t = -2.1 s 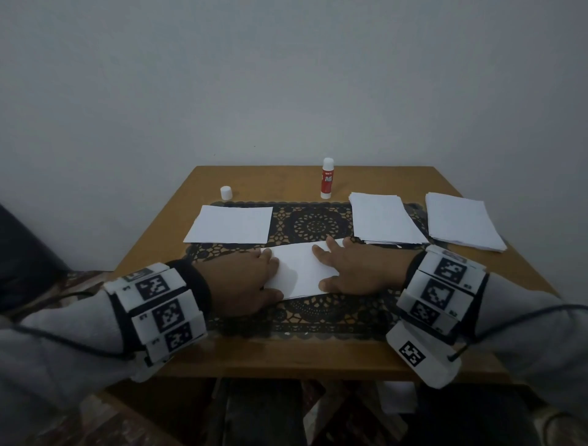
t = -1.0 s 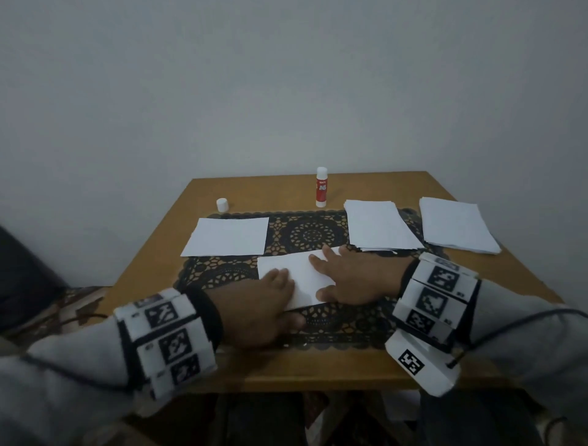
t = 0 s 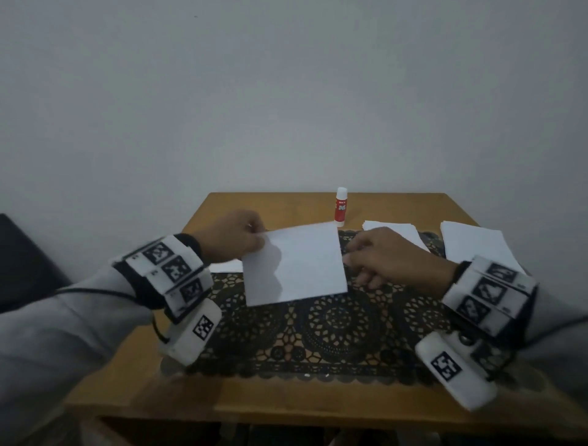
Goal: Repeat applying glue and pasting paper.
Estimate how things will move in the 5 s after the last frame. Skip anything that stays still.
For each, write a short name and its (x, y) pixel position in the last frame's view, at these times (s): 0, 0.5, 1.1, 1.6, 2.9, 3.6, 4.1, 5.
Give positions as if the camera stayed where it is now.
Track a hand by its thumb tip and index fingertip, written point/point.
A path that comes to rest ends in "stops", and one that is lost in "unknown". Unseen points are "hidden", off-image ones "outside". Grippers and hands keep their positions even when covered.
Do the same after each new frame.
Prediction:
red and white glue stick: (341, 207) (341, 207) (341, 207) (341, 207) (341, 207) (340, 207) (333, 212) (277, 269)
white double-layer paper sheet: (294, 263) (244, 243) (244, 250) stops
white paper sheet: (397, 231) (397, 231) (397, 231) (409, 247) (365, 263) (308, 310) (307, 307) (301, 313)
left hand: (260, 240)/(261, 240) (215, 235)/(208, 221) (235, 239)/(236, 227) (398, 267)/(394, 254) (321, 257)/(335, 260) (256, 295)/(289, 303) (278, 320)/(302, 305) (297, 358)/(303, 308)
right hand: (343, 257)/(346, 257) (278, 247)/(282, 252) (370, 229)/(381, 239) (425, 233)/(436, 242) (423, 233)/(437, 242) (335, 210)/(348, 208) (322, 215)/(334, 218) (266, 273)/(275, 274)

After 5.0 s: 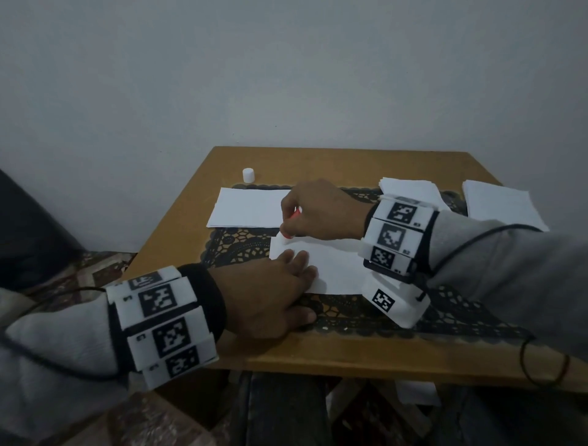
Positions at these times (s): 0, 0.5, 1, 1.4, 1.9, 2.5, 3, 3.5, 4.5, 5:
red and white glue stick: (292, 223) (342, 234) (369, 235) (363, 225) (368, 246) (385, 269) (400, 239) (399, 231) (375, 212) (383, 247)
white paper sheet: (322, 267) (325, 266) (324, 265) (325, 266) (324, 266) (323, 265) (320, 261) (334, 247) (343, 261) (342, 262)
left hand: (316, 312)/(320, 264) (321, 298)/(323, 267) (320, 282)/(341, 245) (319, 284)/(344, 242) (319, 284)/(345, 242) (326, 281)/(332, 242) (324, 271)/(323, 238) (317, 229)/(342, 217) (332, 265)/(340, 229) (331, 266)/(339, 230)
right hand: (281, 227)/(290, 229) (335, 228)/(350, 231) (364, 222)/(386, 222) (357, 214)/(369, 219) (356, 243)/(368, 250) (371, 257)/(385, 272) (396, 220)/(398, 236) (395, 213)/(397, 229) (361, 217)/(367, 220) (369, 254)/(376, 260)

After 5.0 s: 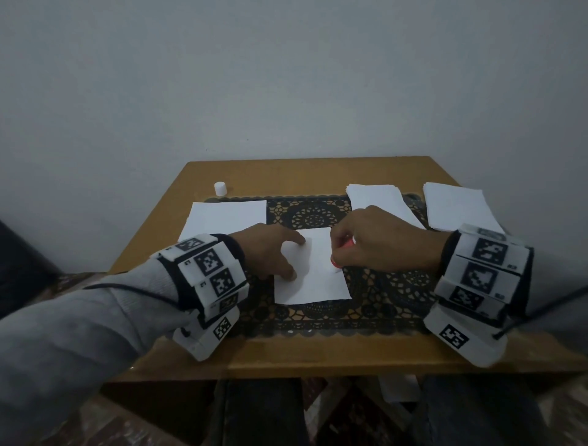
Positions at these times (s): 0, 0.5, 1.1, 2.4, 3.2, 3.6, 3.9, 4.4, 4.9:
red and white glue stick: (344, 250) (351, 270) (363, 223) (352, 261) (328, 162) (314, 169) (317, 169) stops
white paper sheet: (309, 267) (309, 254) (299, 269) (307, 266) (305, 256) (297, 250) (300, 251) (305, 261) (313, 264)
white paper sheet: (459, 207) (459, 207) (459, 207) (459, 207) (459, 207) (459, 207) (459, 207) (459, 207) (474, 199)
left hand: (298, 272)/(306, 236) (298, 215)/(309, 194) (269, 262)/(290, 249) (293, 276)/(301, 248) (297, 274)/(307, 248) stops
right hand: (331, 258)/(338, 263) (335, 276)/(342, 283) (356, 212)/(361, 225) (340, 264)/(352, 269) (321, 170)/(331, 163) (312, 180)/(317, 170) (316, 177)/(324, 169) (404, 187)/(404, 181) (463, 230)/(451, 218)

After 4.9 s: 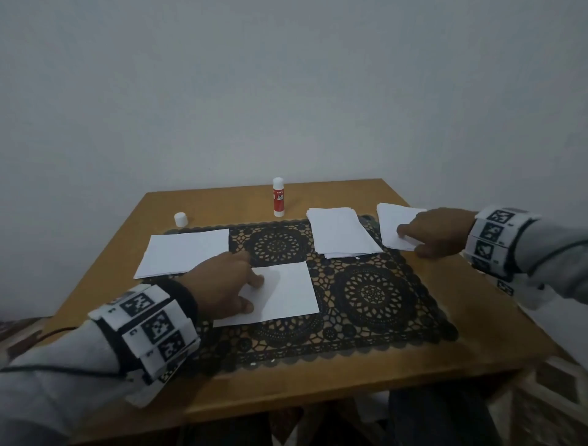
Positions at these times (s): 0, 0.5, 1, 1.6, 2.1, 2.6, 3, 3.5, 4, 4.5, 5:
white paper sheet: (268, 294) (269, 295) (271, 294) (258, 316) (258, 316) (258, 316) (258, 316) hidden hidden hidden hidden
white paper sheet: (402, 225) (397, 227) (412, 224) (265, 203) (239, 272) (252, 290) (254, 296) (255, 298) (252, 300) stops
left hand: (260, 301)/(271, 274) (260, 301)/(272, 272) (260, 303)/(270, 274) (248, 252)/(249, 253) (216, 274)/(196, 286) (225, 287)/(211, 300) (227, 291)/(212, 303) (227, 293)/(212, 304) (227, 295)/(212, 304) stops
right hand: (412, 247)/(401, 236) (411, 237)/(424, 243) (413, 221)/(425, 227) (317, 197)/(329, 204) (298, 266)/(305, 267) (303, 282)/(319, 280) (302, 284)/(319, 284) (302, 285)/(317, 286) (301, 287)/(318, 286) stops

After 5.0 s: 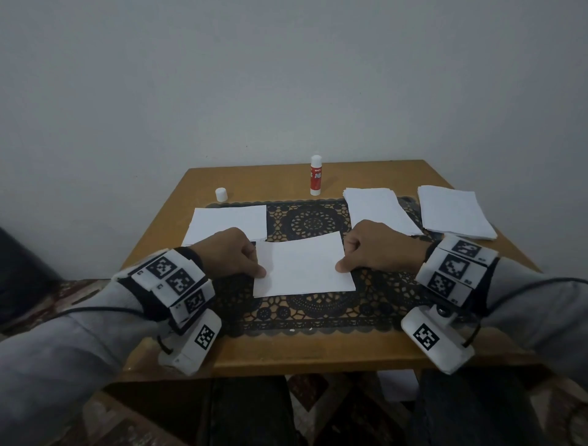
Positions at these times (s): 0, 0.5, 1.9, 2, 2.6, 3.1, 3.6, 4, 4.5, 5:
left hand: (266, 269)/(254, 273) (275, 280)/(276, 234) (275, 278)/(279, 242) (274, 280)/(278, 244) (298, 282)/(308, 252) (297, 288)/(287, 249) (293, 317)/(285, 271) (297, 320)/(286, 270) (297, 282)/(290, 248) (287, 271)/(278, 239)
right hand: (336, 267)/(355, 262) (319, 278)/(340, 259) (301, 314)/(307, 256) (310, 293)/(321, 241) (327, 280)/(320, 240) stops

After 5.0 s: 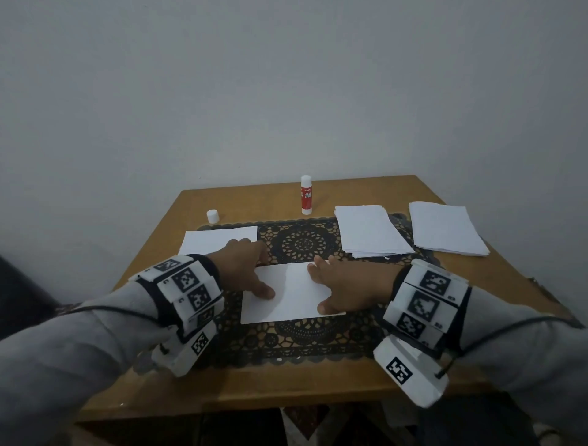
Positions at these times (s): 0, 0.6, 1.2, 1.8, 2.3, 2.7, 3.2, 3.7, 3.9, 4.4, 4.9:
white paper sheet: (291, 292) (287, 287) (242, 235) (215, 244) stops
white paper sheet: (369, 230) (369, 230) (369, 230) (369, 230) (369, 230) (369, 230) (372, 228) (372, 227) (373, 225) (376, 227) (356, 247)
left hand: (276, 294)/(268, 262) (275, 255)/(273, 256) (209, 228)/(206, 223) (186, 252)/(189, 243) (196, 250)/(195, 243) (300, 243)/(304, 236) (372, 249)/(371, 243) (371, 248)/(370, 242) (371, 241)/(368, 243) (361, 234)/(362, 239) (312, 251)/(322, 254)
right hand: (317, 307)/(309, 263) (315, 305)/(308, 267) (282, 241)/(290, 242) (249, 237)/(257, 243) (285, 225)/(292, 233) (382, 222)/(394, 230) (383, 222)/(389, 229) (385, 224)/(393, 230) (387, 220)/(396, 227) stops

